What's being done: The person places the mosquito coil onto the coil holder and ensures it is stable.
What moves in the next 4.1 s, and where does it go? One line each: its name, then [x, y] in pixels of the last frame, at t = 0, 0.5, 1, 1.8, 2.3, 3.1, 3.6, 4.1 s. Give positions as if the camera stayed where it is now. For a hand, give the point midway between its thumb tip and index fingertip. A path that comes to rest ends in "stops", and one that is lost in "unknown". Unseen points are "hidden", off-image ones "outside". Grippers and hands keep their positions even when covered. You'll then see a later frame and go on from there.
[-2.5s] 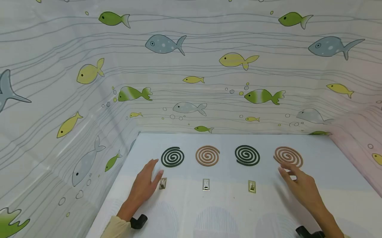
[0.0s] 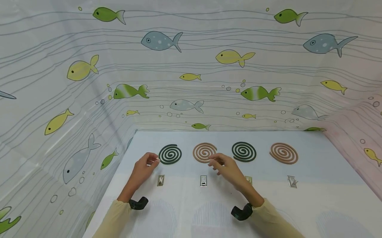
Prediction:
right hand: [206, 161] [197, 160] [185, 160] [174, 158] [175, 156] [177, 157] [177, 157] [172, 155]

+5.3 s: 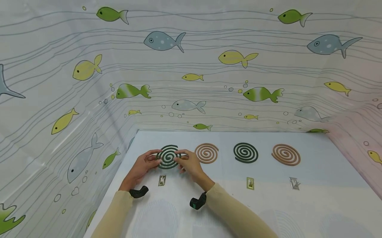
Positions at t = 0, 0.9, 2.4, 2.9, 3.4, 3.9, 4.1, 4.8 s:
dark green mosquito coil: [168, 157] [167, 160] [164, 170] [162, 174] [160, 178] stops
left hand: [157, 157] [156, 161] [154, 170] [153, 175] [152, 178] stops
right hand: [170, 157] [169, 160] [166, 171] [164, 175] [162, 178] stops

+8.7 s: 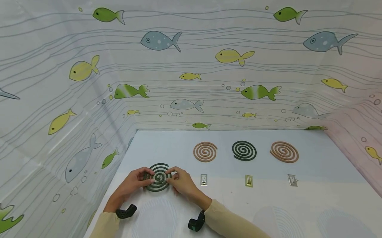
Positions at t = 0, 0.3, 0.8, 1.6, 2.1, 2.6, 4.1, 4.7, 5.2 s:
left hand: [150, 179] [150, 179] [150, 179] [151, 180] [152, 180] [153, 179] [151, 179] [144, 177] [143, 171]
right hand: [162, 178] [161, 178] [161, 178] [160, 181] [160, 181] [160, 181] [160, 181] [167, 181] [172, 179]

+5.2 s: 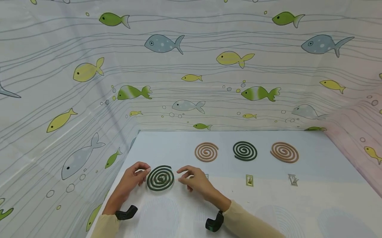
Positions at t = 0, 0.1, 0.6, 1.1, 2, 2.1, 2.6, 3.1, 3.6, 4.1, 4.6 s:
left hand: [146, 170] [148, 169] [157, 168] [166, 164] [178, 156] [179, 155] [186, 153] [190, 153] [193, 152] stops
right hand: [174, 178] [176, 177] [186, 173] [196, 169] [209, 159] [210, 158] [212, 156] [211, 154] stops

